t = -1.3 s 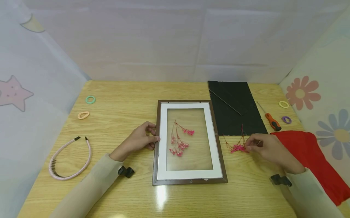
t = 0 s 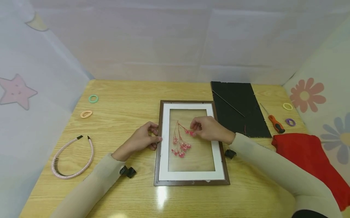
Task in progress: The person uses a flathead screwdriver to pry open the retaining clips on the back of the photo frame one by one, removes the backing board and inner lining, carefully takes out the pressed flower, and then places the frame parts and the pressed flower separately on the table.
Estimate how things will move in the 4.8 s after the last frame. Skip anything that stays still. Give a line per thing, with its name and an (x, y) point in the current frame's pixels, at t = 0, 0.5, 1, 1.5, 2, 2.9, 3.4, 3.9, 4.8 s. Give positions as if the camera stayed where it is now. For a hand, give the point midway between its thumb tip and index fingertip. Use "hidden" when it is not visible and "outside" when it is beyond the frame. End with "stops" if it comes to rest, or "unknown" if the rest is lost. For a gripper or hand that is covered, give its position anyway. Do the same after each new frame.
small pink pressed flower sprig: (189, 131) (188, 129) (190, 127) (209, 120) (235, 119) (254, 145) (254, 150) stops
right hand: (187, 132) (187, 133) (188, 131) (207, 124) (233, 125) (252, 150) (251, 149) (215, 131) (182, 145)

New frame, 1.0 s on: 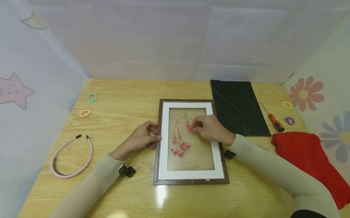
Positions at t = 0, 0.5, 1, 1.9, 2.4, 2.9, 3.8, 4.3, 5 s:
small pink pressed flower sprig: (189, 126) (208, 119) (235, 118) (254, 144) (254, 149) stops
large branching pink pressed flower sprig: (179, 143) (179, 143) (179, 143) (179, 143) (179, 143) (179, 143) (179, 143) (177, 143) (186, 137)
right hand: (188, 130) (207, 123) (233, 124) (251, 149) (251, 148) (214, 130) (182, 144) (181, 144) (189, 136)

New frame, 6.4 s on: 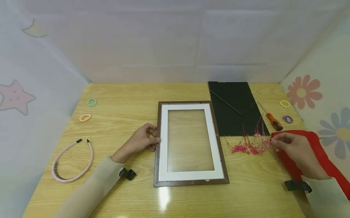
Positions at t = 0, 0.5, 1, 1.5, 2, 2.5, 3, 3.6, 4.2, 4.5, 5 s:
white rectangular mat board: (190, 141) (190, 141) (190, 141) (190, 141) (190, 141) (190, 141) (190, 140) (189, 139) (188, 138) (181, 128) (144, 101)
left hand: (154, 135) (154, 136) (150, 151) (153, 161) stops
right hand: (266, 139) (265, 146) (257, 142) (198, 170) (195, 180) (194, 179) (193, 176) (192, 176) (193, 174) (188, 165) (147, 135)

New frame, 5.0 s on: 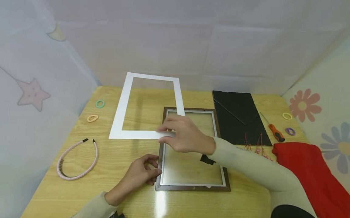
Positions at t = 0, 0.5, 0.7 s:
white rectangular mat board: (151, 105) (128, 108) hidden
right hand: (153, 137) (125, 133) unknown

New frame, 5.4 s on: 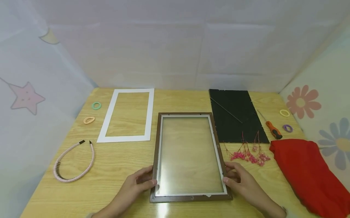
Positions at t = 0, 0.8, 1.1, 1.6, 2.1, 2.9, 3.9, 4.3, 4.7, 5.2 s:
brown wooden photo frame: (189, 155) (188, 154) (188, 154) (188, 155) (187, 155) (185, 162) stops
clear plastic sheet: (189, 155) (188, 154) (188, 154) (188, 154) (190, 153) (190, 161) (201, 155) (208, 150) (209, 149) (223, 90)
left hand: (151, 173) (149, 170) (149, 170) (149, 172) (150, 172) (150, 175) (151, 146) (151, 147) (151, 147) (150, 150)
right hand: (218, 170) (220, 168) (220, 167) (215, 169) (217, 158) (208, 156) (221, 151) (224, 149) (225, 147) (235, 113)

